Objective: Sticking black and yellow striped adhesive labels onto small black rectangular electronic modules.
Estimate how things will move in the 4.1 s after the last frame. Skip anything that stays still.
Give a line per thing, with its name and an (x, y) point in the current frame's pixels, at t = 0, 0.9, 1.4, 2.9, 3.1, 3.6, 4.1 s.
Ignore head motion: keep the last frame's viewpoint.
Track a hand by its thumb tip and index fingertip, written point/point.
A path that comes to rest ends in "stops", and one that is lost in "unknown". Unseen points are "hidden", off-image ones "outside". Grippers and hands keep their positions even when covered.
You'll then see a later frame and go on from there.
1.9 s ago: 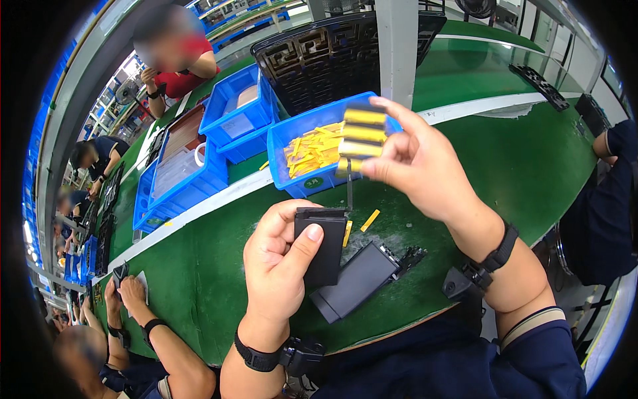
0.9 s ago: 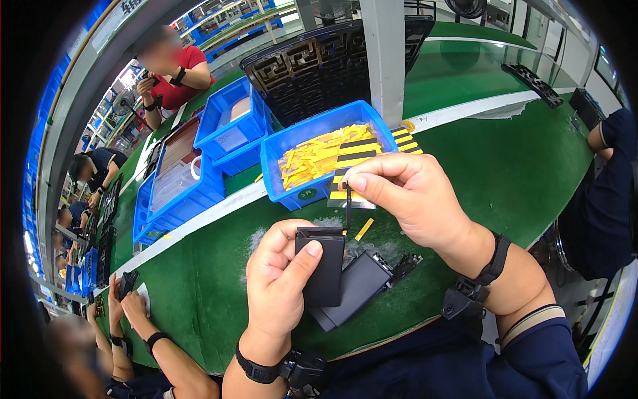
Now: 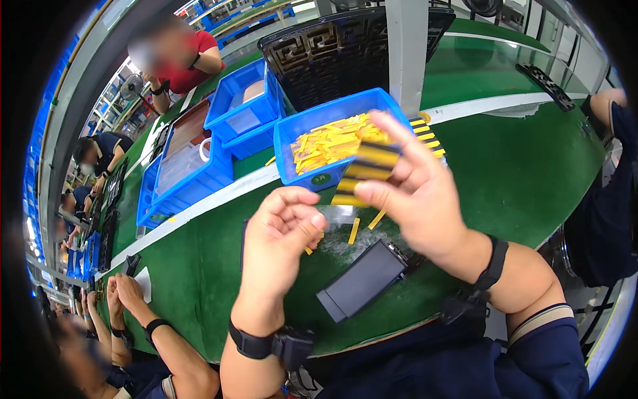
black module with ribbon cable: (363, 279) (348, 255) (348, 259) (340, 250) (337, 246) (322, 252) (333, 256)
black and yellow striped label sheet: (367, 173) (353, 207) (372, 214) (361, 244) (371, 227) (371, 135) (382, 138)
left hand: (321, 217)/(315, 205) (349, 236)/(346, 207) (352, 240)/(344, 211) (336, 240)/(328, 211) (347, 241)/(336, 215) (305, 221)/(317, 215) (317, 232)/(325, 224)
right hand: (362, 186)/(373, 114) (361, 207)/(355, 197) (362, 218)/(361, 204) (366, 229)/(355, 215) (369, 220)/(367, 209) (385, 157)/(373, 126) (373, 172)/(360, 160)

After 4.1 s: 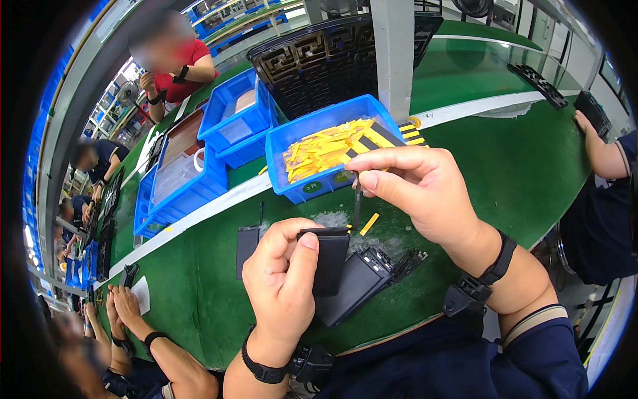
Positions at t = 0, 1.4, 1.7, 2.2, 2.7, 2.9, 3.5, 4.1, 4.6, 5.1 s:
black module with ribbon cable: (325, 261) (239, 253) stops
black module with ribbon cable: (353, 287) (353, 287) (353, 287) (335, 265) (335, 264) (335, 265) (325, 256) (316, 253) (318, 254) (327, 255)
black and yellow striped label sheet: (371, 145) (347, 215) (364, 180) (351, 217) (348, 222) (349, 218) (338, 229) (354, 207) (352, 205) (337, 237)
left hand: (309, 239)/(317, 231) (316, 232)/(312, 204) (318, 234)/(305, 220) (343, 244)/(335, 229) (345, 243)/(335, 225) (339, 248)/(332, 222) (328, 236)/(321, 217) (316, 238)/(307, 212) (319, 238)/(312, 212) (324, 239)/(317, 211)
right hand: (363, 179)/(350, 167) (346, 218)/(336, 190) (362, 185)/(353, 171) (350, 221)/(345, 209) (350, 226)/(349, 216) (351, 227)/(350, 212) (357, 230)/(358, 227) (361, 210)/(358, 202) (361, 207)/(357, 203) (357, 228)/(347, 220)

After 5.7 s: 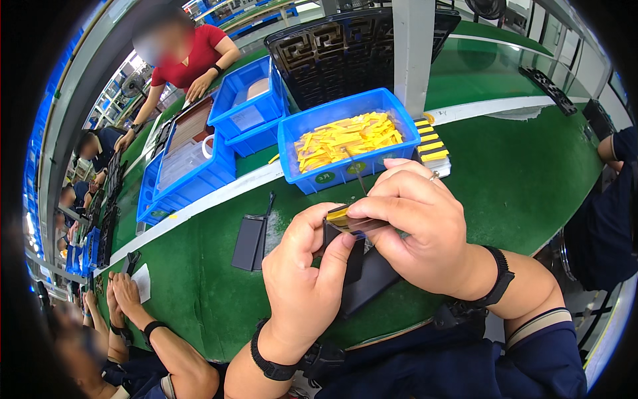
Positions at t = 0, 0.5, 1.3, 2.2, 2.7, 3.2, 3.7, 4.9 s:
black module with ribbon cable: (346, 249) (347, 249) (344, 250) (336, 249) (337, 252) (336, 250) (337, 243) (325, 231)
black and yellow striped label sheet: (359, 223) (352, 236) (359, 236) (375, 181) (368, 197) (368, 193) (370, 197) (395, 142)
left hand: (348, 237)/(334, 208) (353, 239)/(338, 210) (344, 237)/(328, 210) (335, 232)/(328, 207) (333, 231)/(328, 206) (331, 228)/(326, 203) (334, 229)/(326, 203) (316, 210)/(313, 191)
right hand: (366, 224)/(356, 208) (360, 231)/(349, 214) (365, 224)/(359, 208) (373, 198)/(363, 186) (369, 209)/(357, 200) (369, 206)/(357, 199) (366, 212)/(367, 189) (396, 142)/(401, 139)

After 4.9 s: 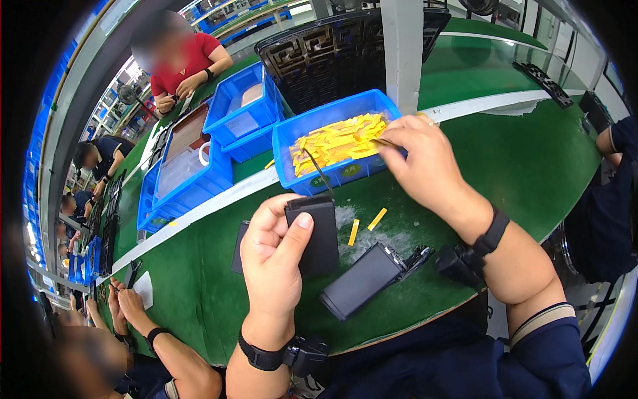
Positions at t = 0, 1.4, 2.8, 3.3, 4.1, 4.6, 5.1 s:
black module with ribbon cable: (315, 237) (329, 258) (237, 248) stops
black module with ribbon cable: (362, 280) (362, 280) (362, 280) (367, 274) (342, 254) (346, 258) (335, 252)
black and yellow striped label sheet: (385, 144) (366, 153) (349, 217) (354, 193) (353, 213) (358, 214) (355, 207)
left hand: (306, 216)/(303, 198) (312, 226)/(322, 220) (319, 227)/(312, 201) (381, 281)/(368, 246) (342, 235)/(342, 212) (347, 239)/(338, 214) (335, 236)/(328, 213)
right hand: (385, 143)/(390, 140) (364, 173)/(353, 182) (346, 220)/(340, 215) (357, 196)/(352, 185) (358, 214)/(354, 204) (356, 223)/(366, 210) (375, 190)/(374, 182)

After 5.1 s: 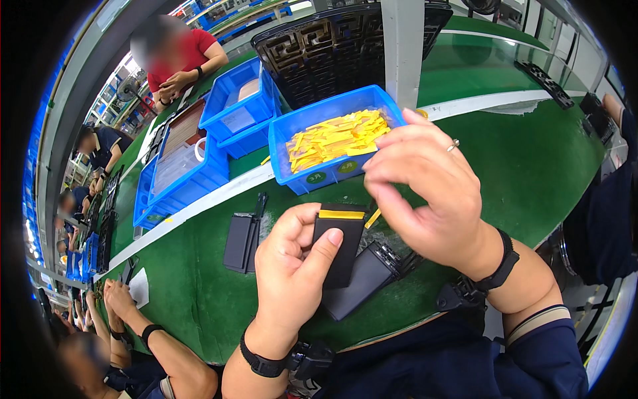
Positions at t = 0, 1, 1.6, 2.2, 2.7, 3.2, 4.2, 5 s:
black module with ribbon cable: (337, 247) (325, 242) (331, 244) (320, 243) (326, 246) (327, 249) (238, 241) (238, 241)
black and yellow striped label sheet: (358, 202) (351, 188) (354, 206) (355, 201) (381, 137) (367, 158) (337, 212) (364, 172)
left hand: (337, 232)/(330, 208) (321, 224)/(314, 196) (332, 229)/(322, 206) (307, 215)/(315, 202) (305, 216)/(321, 213) (309, 214)/(323, 208) (332, 221)/(321, 194) (302, 216)/(294, 206)
right hand: (379, 185)/(379, 177) (373, 192)/(375, 183) (363, 207)/(364, 199) (350, 217)/(348, 214) (372, 169)/(365, 153) (368, 172)/(360, 172) (347, 215)/(336, 198) (371, 168)/(367, 163)

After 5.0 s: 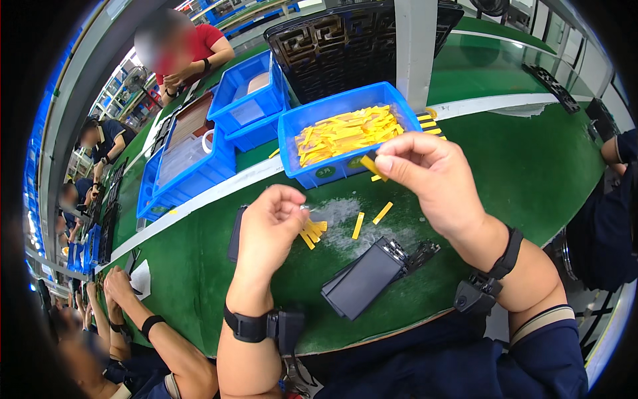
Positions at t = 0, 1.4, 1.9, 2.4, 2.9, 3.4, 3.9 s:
black module with ribbon cable: (365, 281) (352, 250) (342, 242) (336, 239) (348, 240) (324, 228) (343, 239)
black and yellow striped label sheet: (373, 167) (353, 210) hidden hidden hidden hidden hidden
left hand: (309, 210)/(301, 200) (353, 233)/(350, 212) (344, 225)/(338, 206) (349, 226)/(336, 198) (346, 224)/(333, 198) (323, 211)/(314, 193) (340, 225)/(333, 205)
right hand: (380, 163)/(376, 158) (363, 214)/(368, 205) (383, 185)/(384, 181) (368, 225)/(367, 218) (366, 214)/(362, 202) (376, 195)/(377, 191) (380, 158)/(370, 141)

